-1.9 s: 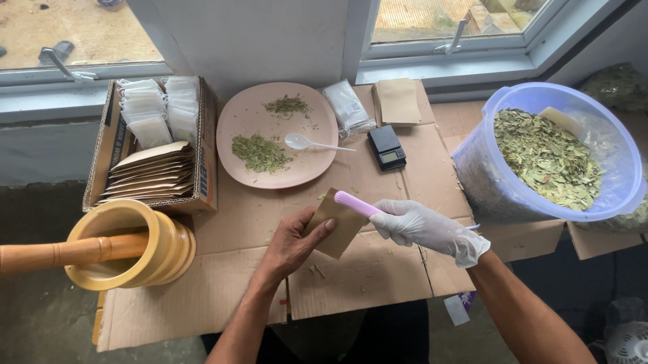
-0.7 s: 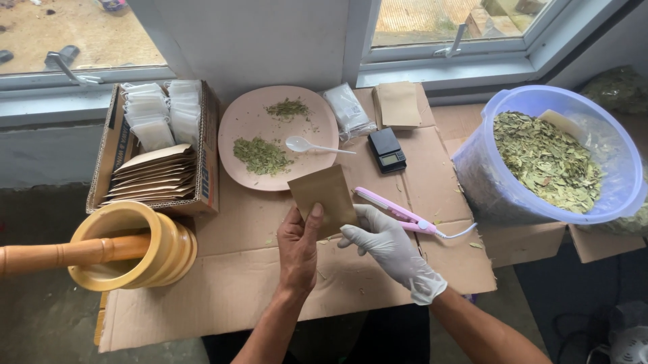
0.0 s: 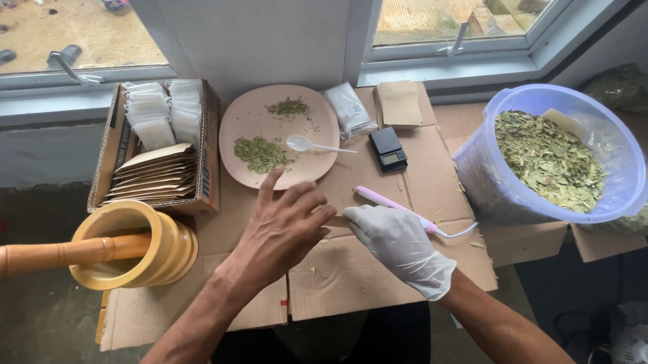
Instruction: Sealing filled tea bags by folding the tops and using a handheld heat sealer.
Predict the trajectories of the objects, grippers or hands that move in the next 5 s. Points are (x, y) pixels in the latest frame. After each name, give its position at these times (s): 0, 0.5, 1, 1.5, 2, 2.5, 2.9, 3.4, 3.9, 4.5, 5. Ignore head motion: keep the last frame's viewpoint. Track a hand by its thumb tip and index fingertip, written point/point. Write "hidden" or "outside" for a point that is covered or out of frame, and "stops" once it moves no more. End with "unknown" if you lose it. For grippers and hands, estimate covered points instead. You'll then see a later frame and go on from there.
brown paper pouch: (337, 218) (256, 160) (145, 133) (159, 143) (162, 154) (160, 151) hidden hidden hidden hidden hidden
white filled tea bag: hidden hidden hidden hidden hidden hidden (158, 135) (156, 133) (153, 126) (218, 117) (333, 217)
left hand: (324, 233)/(334, 214) (223, 183)/(226, 163) (125, 124)/(127, 124) (133, 135)/(146, 136) (128, 162)/(160, 153) (117, 133)/(150, 121) (156, 135)/(150, 120) (138, 118)/(140, 124) (145, 104)/(146, 106) (213, 102)/(220, 100) (333, 216)/(340, 212)
right hand: (352, 222)/(354, 219) (367, 210)/(362, 193) (386, 226)/(384, 216) (390, 232)/(383, 220) (392, 237)/(383, 222) (392, 240)/(386, 226) (394, 244)/(389, 232) (393, 243)/(387, 232) (392, 244)/(386, 233) (386, 229)/(375, 219) (338, 222)/(339, 201)

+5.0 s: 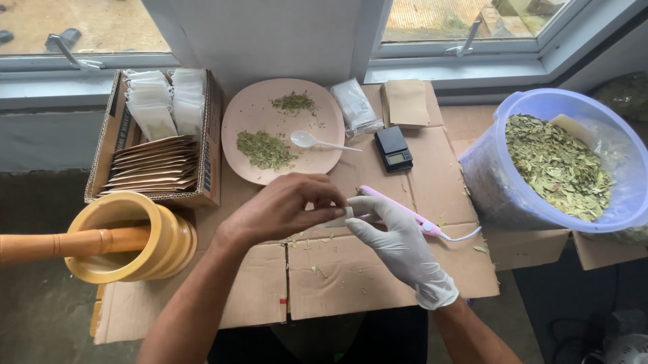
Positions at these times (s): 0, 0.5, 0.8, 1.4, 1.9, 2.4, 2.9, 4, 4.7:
pink handheld heat sealer: (405, 211) (405, 211) (405, 211) (405, 211) (405, 211) (393, 216) (395, 222) (363, 225) (363, 225)
white filled tea bag: (339, 216) (335, 234) (342, 225) (340, 227) (319, 238) (305, 222) (325, 222) (337, 238) (338, 236)
left hand: (340, 216)/(348, 212) (331, 225)/(342, 197) (322, 225)/(324, 225) (281, 214)/(285, 229) (313, 235)/(317, 227) (292, 211)/(304, 208) (324, 220)/(327, 217) (342, 234)/(343, 225) (339, 231)/(345, 227)
right hand: (344, 222)/(345, 200) (331, 217)/(335, 219) (347, 209)/(351, 211) (350, 211)/(353, 211) (330, 222)/(334, 215) (387, 240)/(402, 204) (389, 242)/(397, 206) (362, 239)/(367, 222) (363, 237)/(367, 224)

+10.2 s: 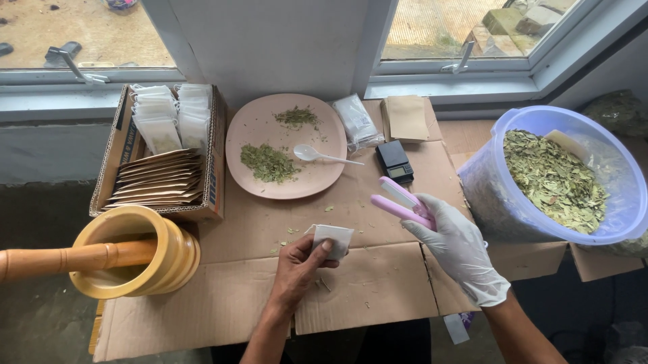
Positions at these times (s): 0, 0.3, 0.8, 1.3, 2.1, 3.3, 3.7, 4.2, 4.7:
pink handheld heat sealer: (415, 210) (409, 220) (396, 224) (398, 222) (412, 232) stops
white filled tea bag: (331, 242) (330, 241) (330, 241) (329, 240) (329, 239) (334, 243) (352, 245) (334, 234) (333, 232)
brown paper pouch: hidden hidden hidden (407, 116) (407, 116) (410, 111) (350, 217) (330, 225) (327, 226)
left hand: (329, 244)/(339, 239) (328, 244)/(337, 238) (328, 243)/(337, 237) (328, 242)/(336, 235) (327, 240)/(335, 236) (332, 247)/(340, 247) (352, 246)/(359, 235) (332, 235)/(339, 231) (335, 237)/(341, 228)
right hand: (409, 223)/(415, 197) (397, 232)/(403, 210) (384, 239)/(394, 216) (386, 243)/(396, 212) (427, 142)/(418, 117) (431, 109)/(422, 108) (365, 205)/(358, 207) (368, 200)/(354, 194) (336, 225)/(349, 232)

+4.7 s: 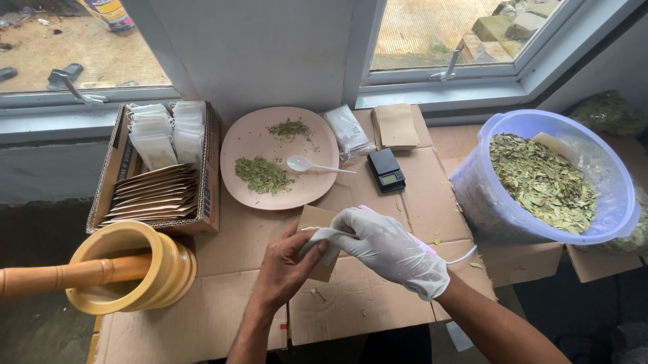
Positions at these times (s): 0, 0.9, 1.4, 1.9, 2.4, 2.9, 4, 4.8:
white filled tea bag: (324, 241) (346, 221) (339, 225) (341, 221) (342, 220) (347, 221) (351, 220) (361, 259)
brown paper pouch: (318, 235) (320, 247) (326, 246) (336, 238) (334, 236) (339, 237) (340, 246) (347, 246)
left hand: (326, 245)/(333, 236) (306, 254)/(327, 209) (309, 251)/(339, 210) (347, 264)/(333, 209) (346, 257)/(329, 207) (350, 260)/(344, 223) (350, 265)/(348, 226) (357, 267)/(343, 233)
right hand: (326, 234)/(339, 241) (356, 230)/(344, 231) (344, 245)/(348, 250) (337, 231)/(362, 247) (338, 233)/(355, 245) (343, 232)/(365, 244) (354, 233)/(347, 239) (343, 231)/(370, 248)

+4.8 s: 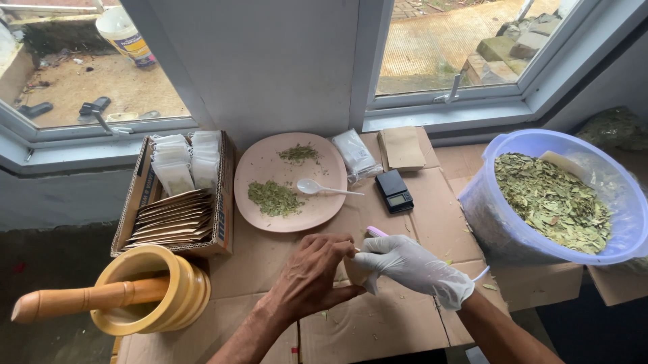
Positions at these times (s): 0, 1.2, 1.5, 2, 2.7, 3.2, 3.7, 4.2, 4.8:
white filled tea bag: (370, 280) hidden hidden hidden hidden (367, 232) (350, 234) (339, 236) (333, 240)
brown paper pouch: (355, 267) (347, 273) (349, 274) (349, 267) (345, 270) (334, 263) (335, 260) (324, 251) (322, 253)
left hand: (366, 288)/(351, 254) (355, 288)/(355, 252) (352, 294)/(356, 243) (346, 293)/(348, 237) (360, 291)/(339, 251) (353, 285)/(323, 246) (362, 283)/(323, 242) (352, 263)/(312, 233) (339, 261)/(312, 236)
right hand: (351, 253)/(378, 269) (365, 267)/(363, 276) (366, 262)/(367, 272) (375, 260)/(372, 271) (376, 256)/(361, 260) (378, 240)/(377, 226) (352, 252)/(350, 233) (340, 245)/(337, 222) (332, 257)/(334, 239)

